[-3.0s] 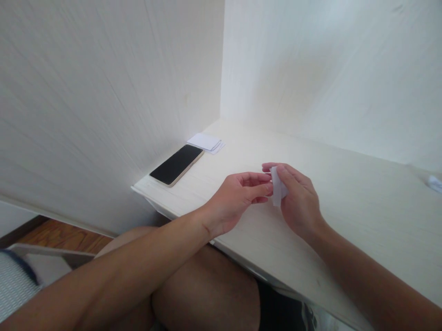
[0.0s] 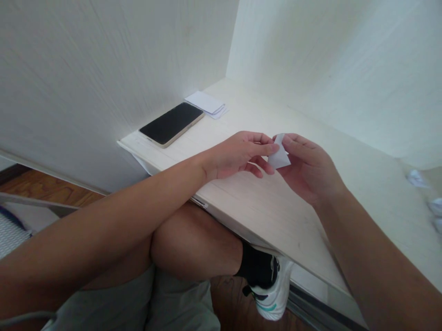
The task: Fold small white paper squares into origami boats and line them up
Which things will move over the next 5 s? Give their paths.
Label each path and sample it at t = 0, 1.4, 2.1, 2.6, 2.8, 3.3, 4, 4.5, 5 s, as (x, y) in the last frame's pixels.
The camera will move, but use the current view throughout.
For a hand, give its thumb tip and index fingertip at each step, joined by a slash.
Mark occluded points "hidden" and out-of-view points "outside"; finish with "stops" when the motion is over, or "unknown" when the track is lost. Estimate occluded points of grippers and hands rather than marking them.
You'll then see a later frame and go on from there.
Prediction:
small folded white paper: (279, 154) (279, 153) (278, 148) (271, 160) (274, 158) (277, 158) (269, 175) (270, 150) (268, 148)
left hand: (291, 146)/(277, 151) (282, 147)/(284, 152) (278, 154)/(283, 146) (277, 148)/(274, 149) (279, 148)/(274, 149) (285, 160)/(279, 150) (277, 162)/(274, 169) (256, 139)/(263, 141) (256, 140)/(262, 140)
right hand: (279, 138)/(279, 143) (277, 138)/(284, 144) (279, 151)/(290, 142) (269, 157)/(280, 152) (278, 147)/(284, 149) (279, 153)/(293, 151) (269, 170)/(279, 161) (287, 155)/(286, 150) (284, 157)/(284, 150)

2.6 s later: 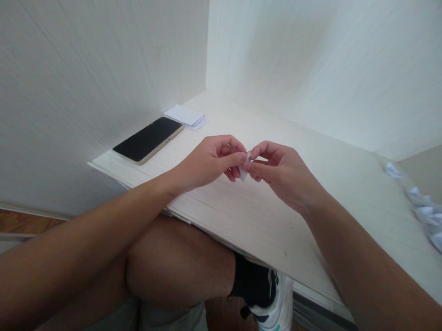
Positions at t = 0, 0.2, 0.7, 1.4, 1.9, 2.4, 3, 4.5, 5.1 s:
small folded white paper: (244, 168) (246, 166) (249, 166) (242, 184) (242, 159) (240, 157) (236, 151) (239, 140) (240, 142)
left hand: (249, 156)/(247, 157) (250, 157)/(246, 157) (256, 168)/(250, 158) (250, 170)/(246, 178) (231, 148)/(235, 151) (231, 149)/(234, 150) (227, 145)/(232, 144) (227, 138)/(229, 134) (229, 138)/(234, 136)
right hand: (241, 166)/(252, 160) (247, 156)/(255, 157) (251, 160)/(263, 158) (239, 180)/(252, 169) (255, 164)/(257, 158) (252, 166)/(253, 158) (243, 158)/(250, 155) (252, 148)/(249, 151) (256, 145)/(258, 146)

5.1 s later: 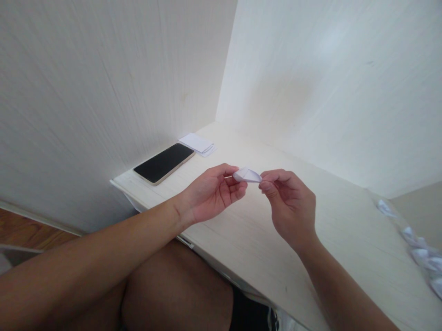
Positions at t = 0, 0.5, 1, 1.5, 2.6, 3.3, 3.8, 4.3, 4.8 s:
small folded white paper: (247, 176) (252, 179) (261, 186) (259, 195) (247, 213) (249, 205) (251, 198) (251, 196) (261, 191)
left hand: (237, 170)/(243, 170) (242, 170)/(249, 174) (255, 177)/(251, 186) (255, 185)/(253, 191) (245, 200)/(243, 201) (245, 191)/(241, 196) (245, 186)/(240, 190) (243, 185)/(239, 189) (250, 185)/(246, 189)
right hand: (261, 180)/(262, 181) (268, 178)/(268, 173) (277, 178)/(271, 175) (274, 191)/(264, 184) (254, 202)/(257, 213) (257, 195)/(259, 204) (263, 189)/(263, 200) (265, 195)/(266, 206) (277, 191)/(272, 197)

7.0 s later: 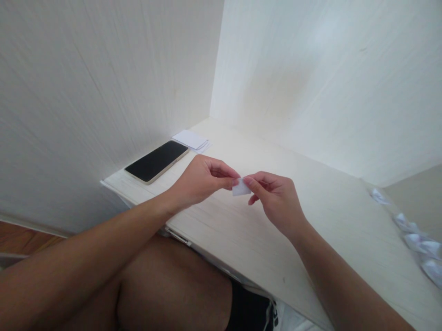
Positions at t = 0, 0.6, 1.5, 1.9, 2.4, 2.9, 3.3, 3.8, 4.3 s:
small folded white paper: (242, 188) (242, 190) (236, 181) (240, 181) (246, 184) (245, 185) (242, 183) (231, 196) (231, 195)
left hand: (245, 184)/(241, 178) (245, 188)/(240, 183) (239, 180)/(236, 170) (240, 177)/(239, 169) (243, 182)/(244, 175) (241, 184)/(243, 180) (243, 185)/(241, 177) (233, 192)/(234, 187) (232, 192)/(236, 188)
right hand: (242, 177)/(241, 185) (243, 181)/(242, 191) (238, 183)/(235, 193) (237, 183)/(238, 196) (232, 191)/(232, 198) (234, 191)/(235, 201) (238, 182)/(234, 197) (236, 192)/(236, 191) (235, 196)/(233, 191)

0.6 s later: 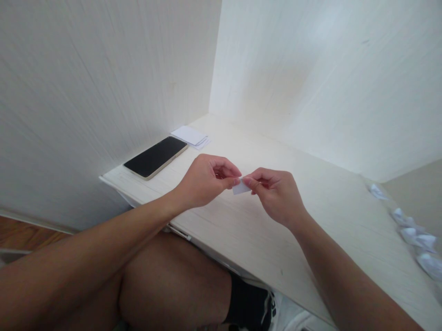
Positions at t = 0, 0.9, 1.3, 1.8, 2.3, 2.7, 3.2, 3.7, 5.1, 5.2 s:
small folded white paper: (242, 186) (236, 177) (239, 177) (245, 180) (245, 181) (241, 178) (230, 192) (230, 191) (248, 188) (249, 189)
left hand: (245, 183)/(240, 178) (239, 175)/(236, 166) (239, 173)/(239, 165) (243, 177)/(243, 170) (241, 179)/(243, 176) (242, 181)/(241, 173) (232, 188)/(233, 183) (232, 188)/(236, 183) (242, 185)/(246, 186) (244, 185)/(247, 187)
right hand: (242, 176)/(241, 186) (237, 178)/(234, 189) (237, 178)/(237, 191) (231, 186)/(232, 193) (233, 186)/(234, 196) (237, 178)/(233, 193) (235, 187)/(236, 187) (234, 192)/(233, 187) (256, 189)/(254, 193) (256, 190)/(253, 193)

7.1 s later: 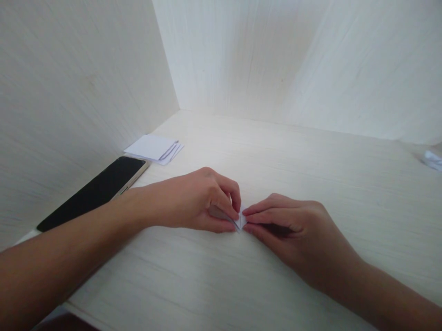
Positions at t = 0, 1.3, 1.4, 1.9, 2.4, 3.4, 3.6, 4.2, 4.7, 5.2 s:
small folded white paper: (240, 221) (239, 223) (240, 214) (237, 217) (236, 217) (234, 212) (233, 218) (256, 197) (251, 205) (262, 209)
left hand: (235, 226)/(234, 230) (228, 225)/(223, 234) (225, 240)/(232, 238) (234, 274)/(236, 230) (251, 291)/(242, 233) (229, 221)/(231, 213) (232, 227)/(236, 221) (274, 216)/(253, 184) (269, 219)/(262, 192) (270, 223)/(260, 193)
right hand: (251, 221)/(239, 226) (248, 243)/(239, 235) (253, 264)/(233, 227) (251, 274)/(235, 227) (262, 266)/(240, 232) (247, 217)/(243, 205) (248, 221)/(244, 215) (260, 210)/(268, 200) (257, 212)/(261, 203) (269, 213)/(264, 208)

